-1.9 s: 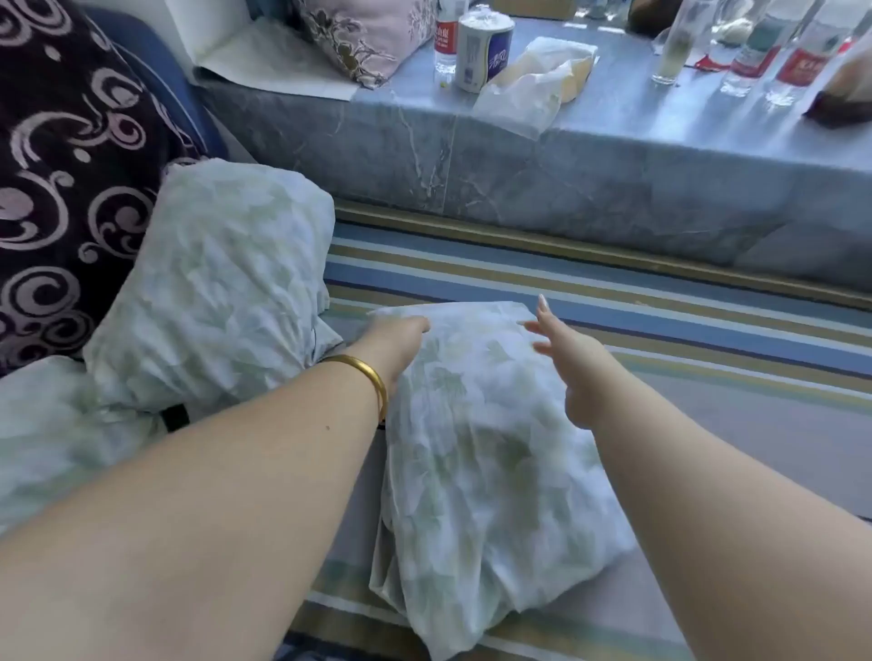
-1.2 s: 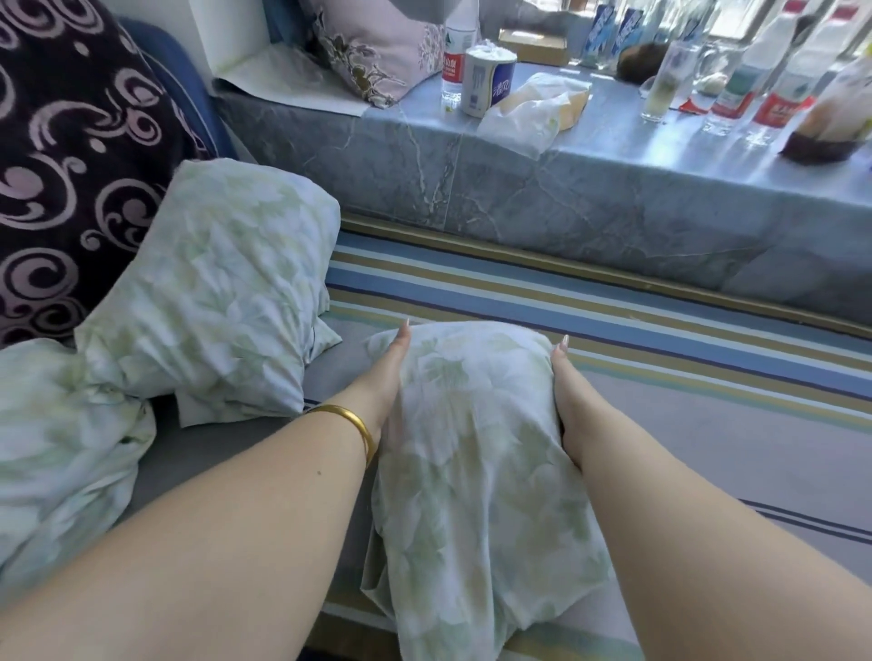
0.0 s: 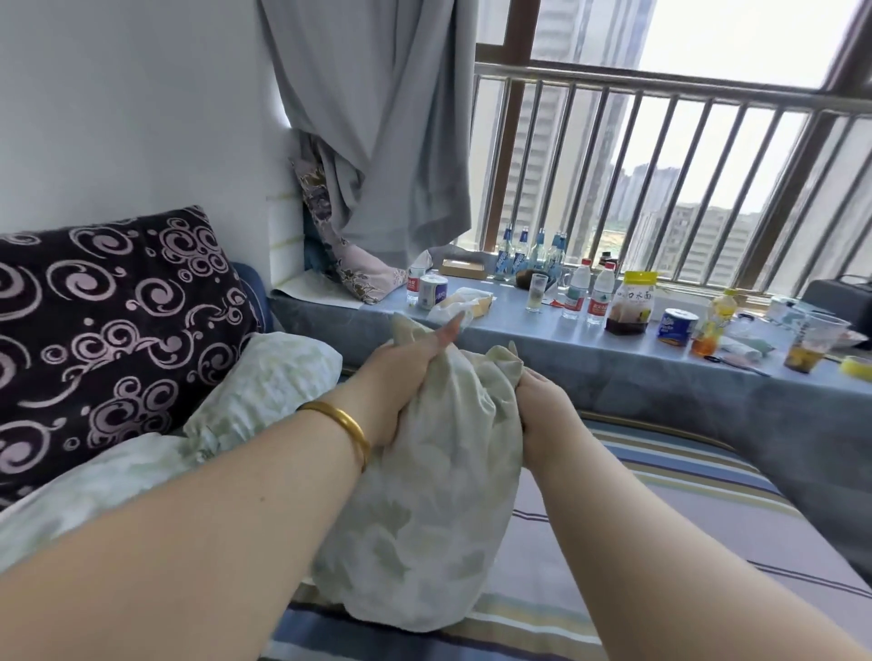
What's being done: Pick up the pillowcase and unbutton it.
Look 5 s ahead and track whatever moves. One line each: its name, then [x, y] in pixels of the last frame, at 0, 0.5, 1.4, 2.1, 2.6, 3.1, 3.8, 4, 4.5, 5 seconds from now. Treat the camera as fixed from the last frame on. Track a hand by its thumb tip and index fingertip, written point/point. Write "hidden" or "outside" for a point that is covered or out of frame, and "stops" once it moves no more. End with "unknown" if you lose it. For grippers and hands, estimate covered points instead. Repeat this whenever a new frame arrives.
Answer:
pale green leaf-print pillowcase with pillow inside: [433, 491] [450, 508] [395, 588] [384, 591] [395, 619] [410, 622] [403, 530] [383, 578] [453, 588] [511, 630]
left hand: [473, 319]/[445, 355] [483, 283]/[478, 344] [465, 324]/[450, 317] [406, 457]/[393, 476] [386, 555]/[379, 564] [410, 519]/[418, 537] [473, 300]/[463, 356] [472, 264]/[435, 339] [433, 80]/[460, 145] [530, 236]/[546, 308]
right hand: [495, 359]/[478, 367] [502, 321]/[482, 325] [403, 461]/[409, 457] [460, 506]/[449, 505] [406, 534]/[438, 522] [434, 533]/[441, 540] [432, 348]/[429, 348] [420, 319]/[410, 323] [528, 246]/[638, 127] [538, 364]/[510, 345]

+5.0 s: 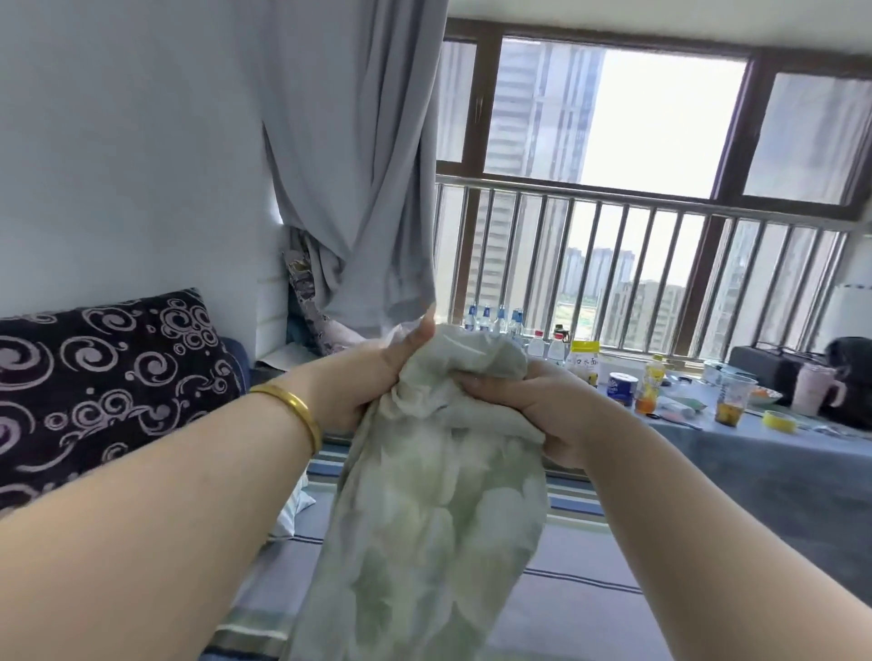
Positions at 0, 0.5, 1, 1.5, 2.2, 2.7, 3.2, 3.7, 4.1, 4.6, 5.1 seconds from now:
pale green leaf-print pillowcase with pillow inside: [436, 511] [412, 534] [415, 514] [375, 504] [386, 510] [375, 533] [379, 537] [384, 548] [385, 548] [374, 549] [367, 558]
left hand: [446, 318]/[470, 358] [399, 441]/[411, 416] [363, 334]/[378, 337] [378, 320]/[405, 350] [376, 345]/[361, 377] [413, 377]/[406, 387] [410, 387]/[402, 399] [406, 399]/[392, 442] [410, 387]/[392, 428] [400, 397]/[374, 425] [397, 392]/[366, 422]
right hand: [460, 388]/[449, 382] [446, 381]/[433, 422] [442, 434]/[440, 445] [426, 372]/[410, 390] [439, 359]/[411, 374] [432, 372]/[418, 380] [448, 374]/[439, 378] [416, 412]/[412, 410] [418, 414]/[433, 410] [413, 396]/[403, 398] [405, 419]/[390, 413]

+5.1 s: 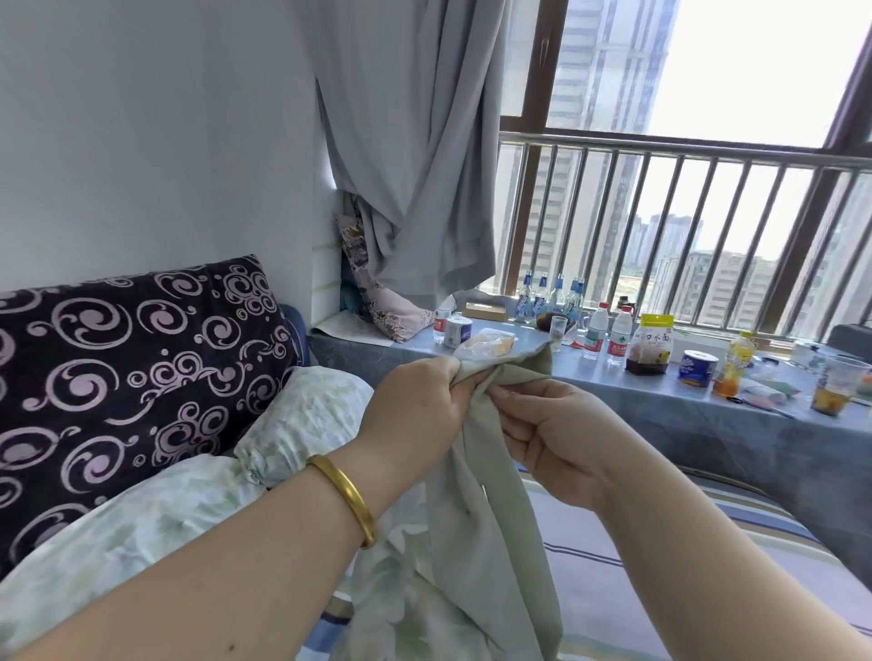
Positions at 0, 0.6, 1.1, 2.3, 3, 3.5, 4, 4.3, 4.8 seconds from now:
pale green leaf-print pillowcase with pillow inside: [447, 552] [441, 555] [431, 550] [438, 555] [438, 556] [433, 582] [443, 614] [438, 621] [430, 605]
left hand: [477, 367]/[444, 401] [467, 363]/[461, 399] [474, 350]/[488, 379] [489, 353]/[477, 414] [441, 337]/[465, 373] [512, 427]/[463, 423] [495, 431]/[464, 448] [498, 434]/[468, 451] [451, 399]/[452, 428]
right hand: [486, 398]/[470, 391] [484, 385]/[471, 386] [477, 381]/[468, 388] [492, 379]/[486, 399] [461, 410]/[460, 430] [477, 438]/[473, 448] [492, 429]/[483, 434] [487, 418]/[481, 426] [502, 391]/[499, 411]

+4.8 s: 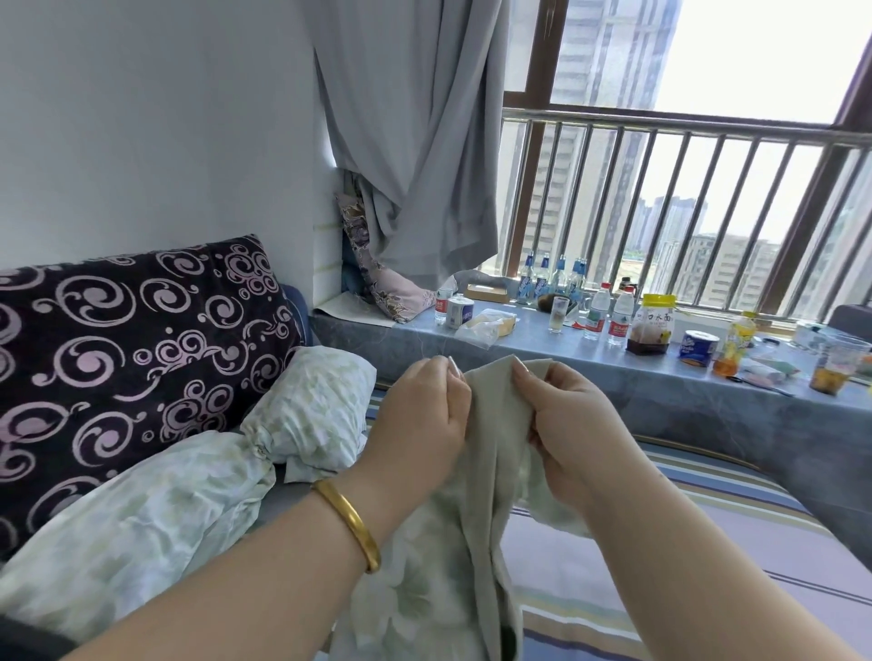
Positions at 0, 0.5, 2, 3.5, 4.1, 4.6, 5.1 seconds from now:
pale green leaf-print pillowcase with pillow inside: [436, 559] [427, 566] [452, 584] [442, 591] [438, 592] [443, 580] [443, 574]
left hand: [455, 366]/[457, 394] [470, 397]/[457, 412] [504, 385]/[469, 430] [489, 382]/[494, 419] [468, 397]/[480, 413] [469, 404]/[485, 421] [488, 405]/[514, 404]
right hand: [505, 359]/[502, 378] [503, 379]/[487, 379] [493, 390]/[490, 396] [483, 394]/[473, 410] [471, 423]/[479, 419] [479, 403]/[491, 414] [495, 406]/[528, 426]

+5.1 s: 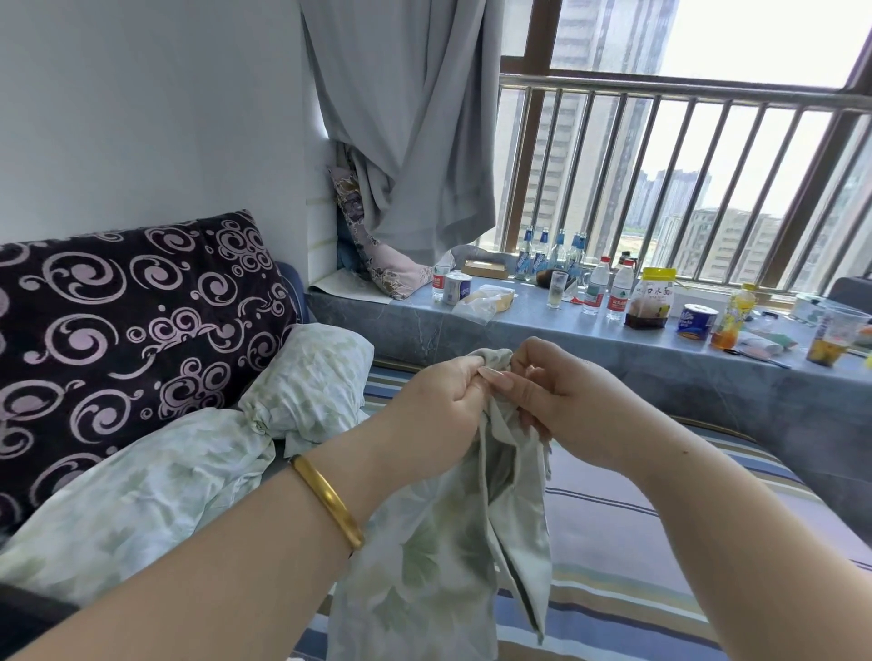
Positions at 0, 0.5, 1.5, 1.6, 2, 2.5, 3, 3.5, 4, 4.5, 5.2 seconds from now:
pale green leaf-print pillowcase with pillow inside: [436, 538] [437, 540] [440, 572] [439, 574] [436, 584] [439, 596] [433, 574] [434, 575] [434, 583] [437, 587] [438, 591]
left hand: [482, 373]/[508, 372] [492, 345]/[510, 371] [482, 390]/[482, 414] [494, 401]/[491, 415] [510, 432]/[477, 474] [519, 428]/[475, 453] [482, 402]/[462, 439] [482, 412]/[464, 444] [495, 414]/[475, 445] [521, 390]/[474, 460] [523, 397]/[513, 430]
right hand: [488, 374]/[521, 393] [511, 333]/[501, 380] [474, 387]/[466, 429] [482, 393]/[471, 440] [521, 407]/[496, 422] [507, 419]/[499, 420] [522, 414]/[502, 407] [529, 409]/[501, 412] [502, 427]/[501, 403] [499, 423]/[503, 435] [526, 375]/[495, 411]

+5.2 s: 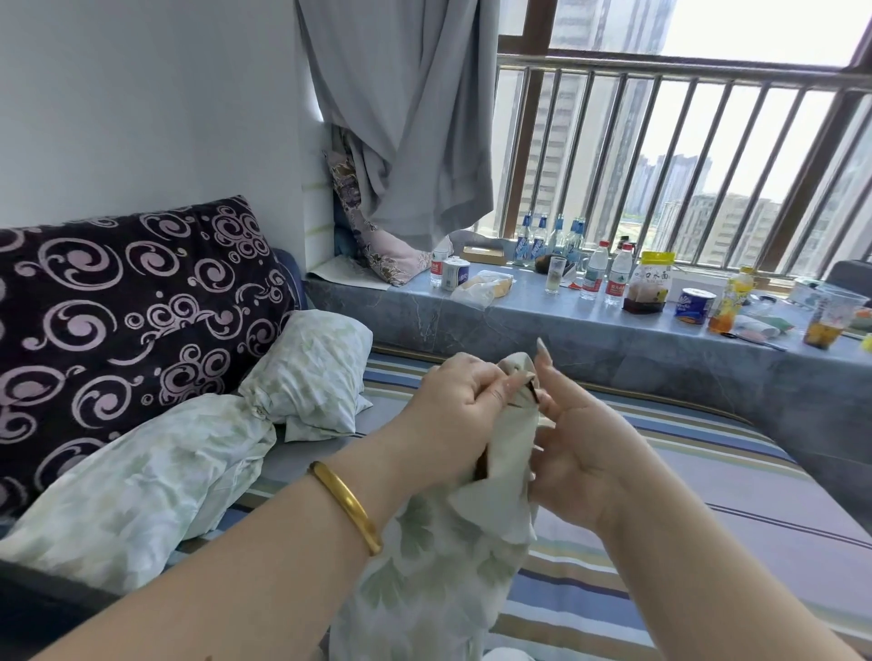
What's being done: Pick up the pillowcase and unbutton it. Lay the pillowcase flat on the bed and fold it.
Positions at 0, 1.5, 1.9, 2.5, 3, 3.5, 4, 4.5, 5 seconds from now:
pale green leaf-print pillowcase with pillow inside: [436, 559] hidden hidden [543, 537] [460, 528] [440, 509] [449, 477] [479, 497] [504, 478]

